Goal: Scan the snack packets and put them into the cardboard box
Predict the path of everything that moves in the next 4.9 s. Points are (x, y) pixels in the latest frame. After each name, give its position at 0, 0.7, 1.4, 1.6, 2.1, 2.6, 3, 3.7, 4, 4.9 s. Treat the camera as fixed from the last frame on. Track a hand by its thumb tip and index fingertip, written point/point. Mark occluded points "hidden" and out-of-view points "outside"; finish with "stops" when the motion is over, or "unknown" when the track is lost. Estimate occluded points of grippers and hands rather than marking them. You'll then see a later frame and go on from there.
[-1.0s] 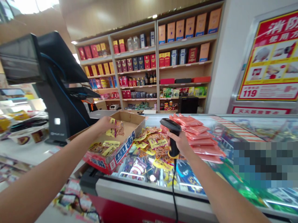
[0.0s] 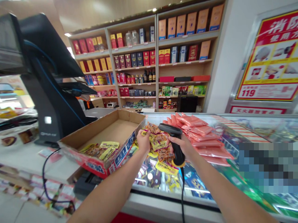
black barcode scanner: (175, 140) (175, 140) (177, 135) (177, 136) (178, 135) (178, 135) (177, 136) (176, 137) (177, 136) (181, 132)
yellow snack packet: (108, 150) (108, 150) (108, 150) (108, 150) (108, 145) (139, 117) (151, 128) (150, 127) (149, 126) (151, 134)
left hand: (151, 129)/(145, 134) (150, 130)/(145, 130) (136, 132)/(136, 127) (114, 140)/(117, 136) (105, 147)/(106, 142) (141, 118)/(138, 116) (153, 128)/(150, 127) (152, 128)/(151, 128) (154, 128)/(151, 128) (130, 133)/(128, 129)
right hand: (168, 137)/(168, 143) (168, 137)/(168, 143) (170, 133)/(170, 140) (170, 133)/(171, 139) (171, 133)/(171, 138) (172, 133)/(172, 138) (171, 133)/(170, 138) (170, 136)/(170, 142) (170, 134)/(171, 139) (175, 130)/(175, 134)

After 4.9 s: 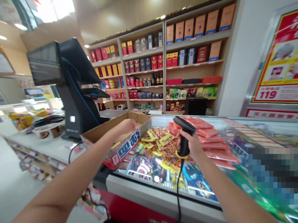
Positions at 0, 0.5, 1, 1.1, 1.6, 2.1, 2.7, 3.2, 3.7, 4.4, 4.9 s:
black barcode scanner: (185, 133) (184, 133) (183, 134) (183, 134) (178, 140) (178, 140) (185, 133) (193, 136) (189, 140) (189, 142) (188, 146)
yellow snack packet: (113, 147) (111, 146) (134, 118) (144, 120) (156, 129) (157, 131) (156, 133) (156, 133) (156, 133) hidden hidden
yellow snack packet: (107, 146) (107, 146) (107, 146) (107, 146) (107, 146) (107, 146) (107, 146) (109, 146) (129, 119) (156, 130) (158, 130)
left hand: (138, 132)/(136, 129) (112, 153)/(115, 147) (133, 116)/(129, 115) (143, 118)/(140, 118) (155, 130)/(156, 131) (156, 131)/(156, 131) (140, 130)/(142, 125) (107, 151)/(110, 144) (134, 122)/(131, 119) (157, 131)/(157, 134) (160, 134)/(157, 139)
right hand: (179, 131)/(179, 135) (178, 131)/(178, 137) (177, 132)/(177, 137) (176, 132)/(177, 137) (172, 137)/(173, 144) (172, 137)/(173, 144) (179, 131)/(179, 137) (185, 134)/(186, 138) (182, 136)/(182, 141) (183, 141)/(182, 143) (183, 144)/(182, 149)

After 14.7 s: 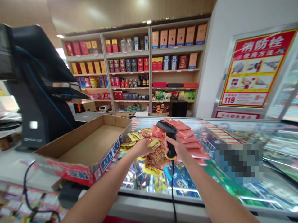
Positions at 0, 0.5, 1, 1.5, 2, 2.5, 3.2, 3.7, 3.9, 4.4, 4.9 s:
black barcode scanner: (169, 137) (167, 142) (164, 145) (161, 146) (128, 141) (156, 136) (161, 139) (160, 139) (159, 141) (134, 137) (140, 136)
yellow snack packet: hidden (139, 131) (140, 131) (140, 130) (95, 129) (92, 148) stops
yellow snack packet: hidden hidden hidden hidden hidden hidden (139, 128) (140, 129) (140, 129) (116, 122) (95, 148)
left hand: (153, 150)/(149, 149) (133, 127)/(132, 128) (133, 127)/(133, 128) (133, 127)/(133, 127) (94, 126)/(90, 123) (141, 127)/(138, 128) (138, 130)/(136, 128) (139, 131)/(137, 128) (138, 131)/(136, 128) (112, 126)/(106, 114) (124, 128)/(128, 120)
right hand: (164, 136)/(167, 143) (162, 143)/(165, 147) (158, 148)/(163, 151) (155, 149)/(161, 154) (120, 146)/(128, 145) (149, 137)/(153, 139) (153, 139)/(158, 143) (154, 140)/(158, 146) (153, 141)/(156, 147) (126, 141)/(132, 142) (133, 140)/(138, 141)

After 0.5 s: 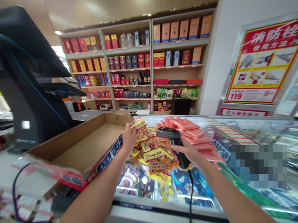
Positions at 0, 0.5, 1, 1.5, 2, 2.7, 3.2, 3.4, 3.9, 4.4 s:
black barcode scanner: (175, 143) (171, 147) (168, 148) (129, 144) (162, 137) (167, 140) (167, 140) (165, 142) (137, 138) (144, 137)
yellow snack packet: (142, 131) (142, 131) (142, 129) (92, 128) (90, 150) stops
yellow snack packet: hidden hidden hidden hidden hidden (141, 127) (142, 128) (142, 128) (116, 121) (92, 150)
left hand: (135, 126)/(133, 127) (135, 126)/(135, 127) (134, 126)/(135, 126) (91, 126)/(86, 122) (143, 127)/(140, 127) (140, 129)/(138, 127) (141, 130)/(139, 127) (141, 131)/(138, 127) (111, 126)/(103, 112) (125, 128)/(129, 118)
right hand: (169, 145)/(172, 149) (164, 150)/(170, 154) (161, 153)/(168, 157) (119, 150)/(129, 148) (154, 138)/(159, 140) (159, 140)/(164, 145) (159, 141)/(164, 148) (158, 143)/(162, 149) (127, 144)/(135, 144) (136, 142)/(141, 142)

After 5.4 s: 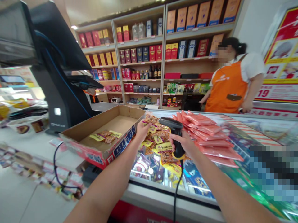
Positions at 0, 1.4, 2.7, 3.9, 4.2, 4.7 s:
black barcode scanner: (175, 133) (182, 133) (178, 131) (175, 132) (174, 134) (171, 137)
yellow snack packet: (150, 121) (148, 124) (101, 144) stops
left hand: (153, 123)/(150, 121) (148, 124)/(148, 126) (147, 132)/(148, 134) (152, 135)/(149, 122) (151, 128)/(148, 125) (150, 127)/(147, 126)
right hand: (168, 135)/(172, 139) (176, 136)/(180, 137) (171, 131)/(173, 133) (167, 133)/(171, 137) (167, 135)/(170, 137) (163, 137)/(168, 140)

